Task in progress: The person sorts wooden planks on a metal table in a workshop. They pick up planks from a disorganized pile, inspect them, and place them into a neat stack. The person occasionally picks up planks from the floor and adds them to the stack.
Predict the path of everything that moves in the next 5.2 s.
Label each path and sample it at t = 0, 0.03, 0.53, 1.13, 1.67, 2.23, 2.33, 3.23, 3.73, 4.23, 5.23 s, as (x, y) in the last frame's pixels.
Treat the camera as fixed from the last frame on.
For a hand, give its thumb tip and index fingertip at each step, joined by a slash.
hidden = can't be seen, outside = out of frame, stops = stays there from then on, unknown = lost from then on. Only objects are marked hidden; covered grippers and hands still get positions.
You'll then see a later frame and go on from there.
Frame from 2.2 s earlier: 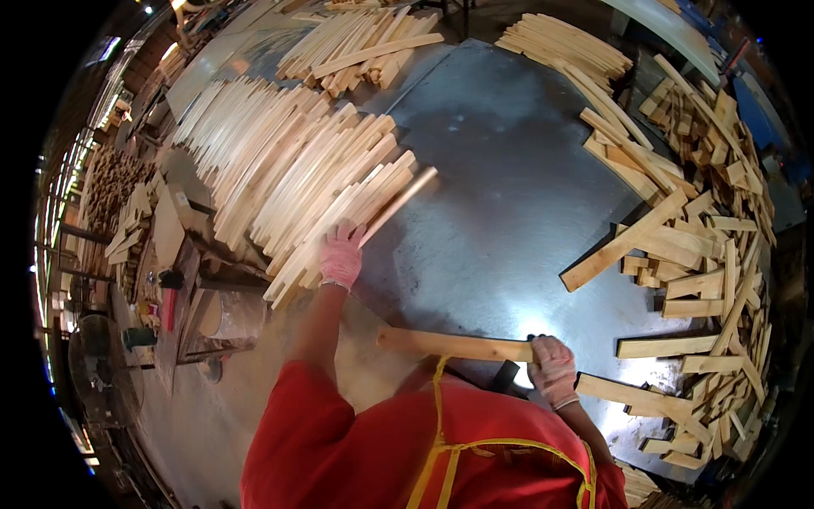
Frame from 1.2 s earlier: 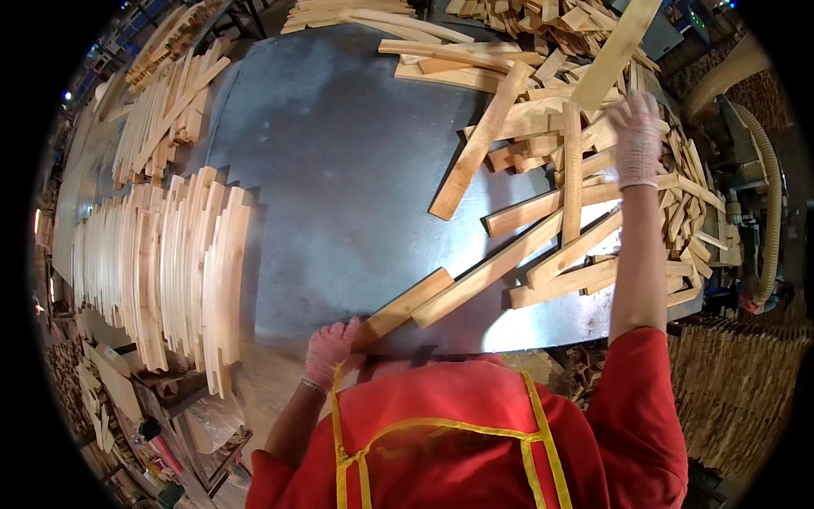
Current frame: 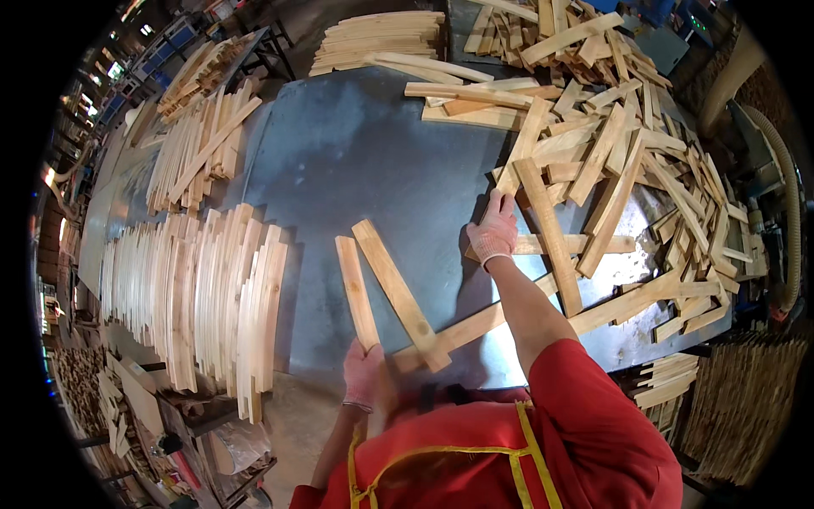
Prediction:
tan wooden plank: (357, 295) (355, 296) (402, 272) (416, 279) (364, 264) (465, 242) (480, 217) hidden hidden hidden hidden
knotty wooden plank: (399, 294) (399, 294) (399, 294) (399, 294) (399, 294) (399, 294) (399, 294) (379, 275) (389, 269) (382, 290) (387, 284)
brown wooden plank: (523, 146) (524, 147) (474, 213) (474, 213) (468, 238) (629, 206) (629, 206) hidden hidden hidden hidden
yellowish wooden plank: (549, 235) (549, 235) (535, 229) (489, 271) (357, 289) (446, 258) (463, 241) hidden hidden hidden hidden
pair of wooden planks: hidden hidden hidden hidden hidden hidden hidden (604, 245) (514, 251) (514, 251) (464, 237)
left hand: (377, 345)/(375, 341) (377, 347)/(375, 342) (415, 319)/(412, 316) (436, 320)/(428, 311) (394, 339)/(383, 315) (456, 306)/(444, 288) (471, 302)/(454, 276) (408, 332)/(389, 313) (396, 333)/(392, 314) (422, 324)/(404, 289) (401, 341)/(369, 313)
right hand: (475, 225)/(503, 192) (478, 223)/(506, 192) (552, 278)/(572, 249) (489, 291)/(489, 269) (472, 281)/(478, 248) (453, 357)/(460, 316) (471, 350)/(476, 301) (594, 222)/(615, 206) (417, 294)/(416, 276) (440, 300)/(434, 278) (461, 273)/(481, 227)

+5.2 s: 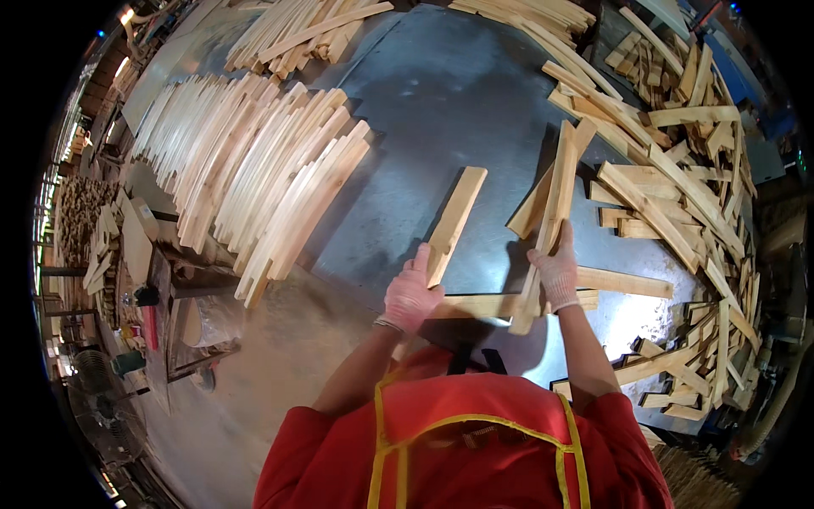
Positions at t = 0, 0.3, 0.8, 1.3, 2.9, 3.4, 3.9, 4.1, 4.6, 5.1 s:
long pale wooden plank: (496, 305) (496, 305) (483, 302) (539, 166) (500, 130) stops
knotty wooden plank: (454, 229) (431, 223) (352, 186) hidden hidden hidden hidden hidden hidden hidden
pair of wooden planks: (551, 223) (446, 231) (367, 194) (343, 219) (343, 219) (343, 219) (362, 209) (350, 201) (348, 218) (348, 218)
golden-brown wooden plank: hidden hidden hidden hidden (661, 296) (638, 295) (601, 312) (537, 271) (411, 209) (376, 216)
left hand: (440, 289)/(422, 248) (428, 270)/(409, 235) (349, 238)/(336, 202) (427, 296)/(412, 259) (445, 313)/(443, 311) (502, 336)/(499, 306) (342, 269)/(335, 233) (327, 263)/(324, 236) (373, 261)/(364, 249) (352, 270)/(338, 257)
right hand: (526, 254)/(562, 222) (422, 287)/(437, 256) (496, 308)/(494, 288) (540, 193)/(571, 172) (478, 295)/(485, 269) (678, 256)/(693, 262) (608, 303)/(611, 292) (529, 295)/(543, 265) (521, 221)/(524, 190) (633, 182)/(652, 165)

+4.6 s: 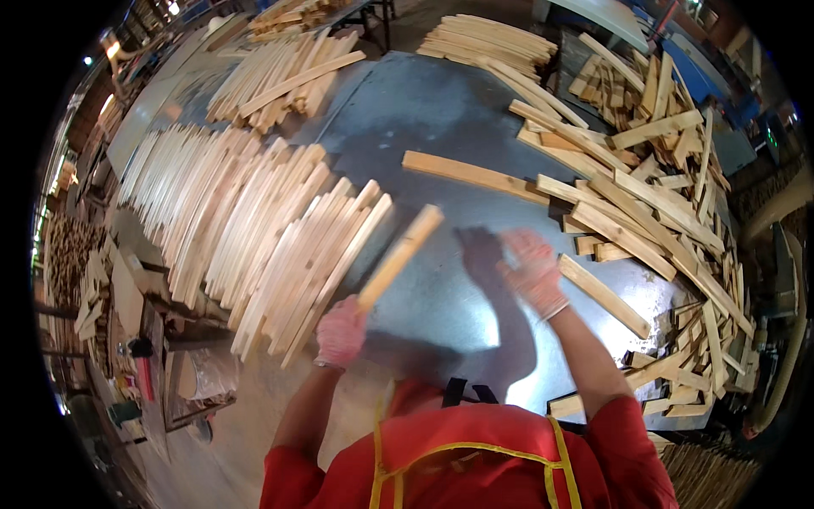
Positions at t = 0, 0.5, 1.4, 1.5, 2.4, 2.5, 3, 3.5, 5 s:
long pale wooden plank: (477, 174) (477, 174) (477, 174) (477, 174) (452, 227) (435, 259) (347, 271) hidden hidden
golden-brown wooden plank: (397, 261) (364, 267) (281, 256) (277, 262) stops
slim pale wooden plank: hidden hidden (457, 286) (432, 287) (358, 254) (353, 262) (339, 272) hidden hidden
grainy wooden plank: hidden hidden (577, 305) (577, 305) (577, 305) (577, 305) (577, 305) (577, 305) (506, 299)
left hand: (364, 313)/(354, 302) (344, 322)/(329, 310) (317, 300)/(298, 277) (373, 325)/(357, 294) (335, 306)/(325, 278) (332, 314)/(321, 285) (323, 343)/(323, 332) (298, 332)/(299, 321) (461, 356)/(461, 354)
right hand: (502, 264)/(502, 234) (607, 207)/(624, 187) (462, 239)/(449, 251) (437, 230)/(427, 237) (454, 258)/(461, 241) (433, 294)/(437, 282) (382, 338)/(386, 332) (326, 316)/(332, 300) (625, 304)/(623, 291)

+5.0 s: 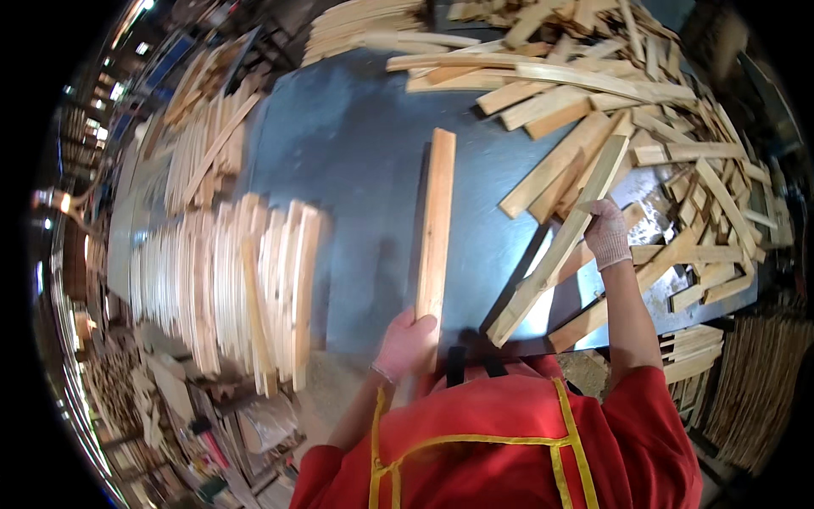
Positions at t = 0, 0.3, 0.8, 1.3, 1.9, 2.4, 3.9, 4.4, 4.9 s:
grainy wooden plank: (435, 248) (408, 266) (309, 269) (326, 268) hidden hidden hidden hidden hidden
long pale wooden plank: (562, 242) (467, 245) (518, 189) hidden hidden hidden hidden hidden hidden
bundle of wooden planks: (566, 172) (566, 172) (566, 172) (574, 167) (531, 223) (416, 275) (345, 290) (331, 302) (388, 265)
left hand: (431, 320)/(433, 317) (414, 326)/(415, 325) (307, 337)/(289, 314) (511, 219)/(500, 188) (515, 275)/(502, 254) (427, 309)/(399, 283) (347, 369)/(352, 361) (339, 391)/(331, 371) (420, 345)/(403, 334)
right hand: (591, 197)/(585, 184) (449, 283)/(462, 267) (511, 226)/(515, 214) (596, 171)/(623, 173) (523, 276)/(537, 245) (418, 331)/(423, 301) (349, 286)/(354, 262) (353, 283)/(358, 275) (393, 286)/(411, 247)

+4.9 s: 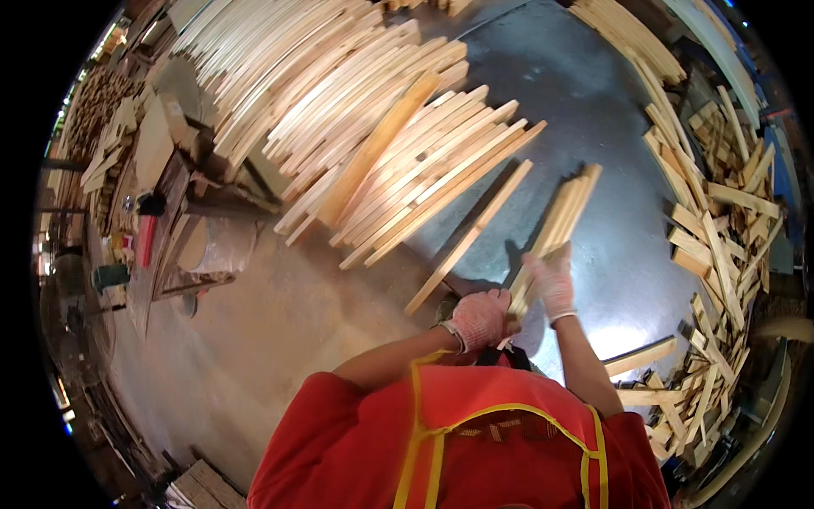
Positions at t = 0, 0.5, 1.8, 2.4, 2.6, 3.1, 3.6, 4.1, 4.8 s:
small bundle of wooden planks: hidden hidden (739, 370) (739, 370) (722, 358) (691, 328) (614, 299) (613, 287) (590, 258)
left hand: (511, 323)/(499, 301) (426, 210)/(418, 171) (593, 329)/(592, 311) (568, 303)/(581, 275) (569, 304)/(583, 278) (600, 315)/(602, 290) (577, 313)/(575, 304) (543, 345)/(556, 304) (532, 303)/(539, 263)
right hand: (529, 257)/(560, 240) (523, 280)/(554, 264) (733, 302)/(730, 286) (740, 338)/(734, 336) (701, 340)/(692, 338) (651, 335)/(649, 328) (588, 326)/(597, 314) (584, 320)/(600, 307) (558, 290)/(561, 268)

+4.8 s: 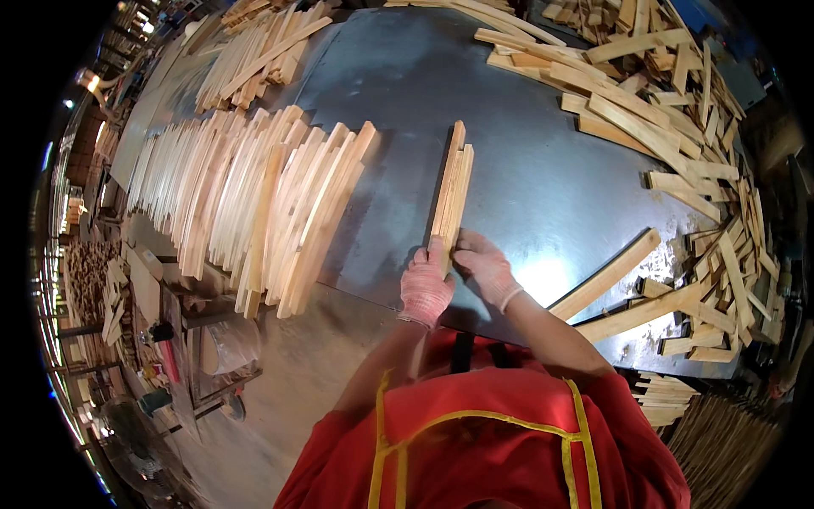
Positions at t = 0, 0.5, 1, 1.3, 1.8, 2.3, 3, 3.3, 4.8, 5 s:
smooth wooden plank: (604, 276) (602, 274) (532, 228) (589, 266) (504, 224) hidden hidden hidden hidden hidden
long wooden plank: (640, 313) (640, 313) (629, 314) (615, 276) (516, 221) hidden hidden hidden hidden hidden
small bundle of wooden planks: (448, 210) (349, 205) (364, 219) (364, 219) hidden hidden hidden hidden hidden hidden
knotty wooden plank: (689, 309) (689, 309) (689, 309) (689, 309) (647, 269) (521, 245) (378, 211) (385, 223) hidden hidden
light wooden plank: hidden hidden hidden (660, 305) (660, 305) (660, 305) (656, 308) (667, 301) (557, 291) (545, 268)
left hand: (448, 278)/(432, 239) (337, 271)/(322, 239) (506, 302)/(500, 259) (542, 313)/(549, 280) (477, 289)/(464, 266) (435, 287)/(419, 256) (387, 274)/(368, 236) (460, 301)/(465, 258) (474, 361)/(479, 340) (495, 311)/(485, 291)
right hand: (462, 254)/(465, 232) (576, 285)/(586, 274) (636, 307)/(638, 307) (590, 300)/(596, 289) (648, 294)/(657, 278) (546, 226)/(528, 209) (643, 303)/(655, 287) (640, 300)/(641, 290) (496, 345)/(516, 322) (460, 340)/(475, 313)

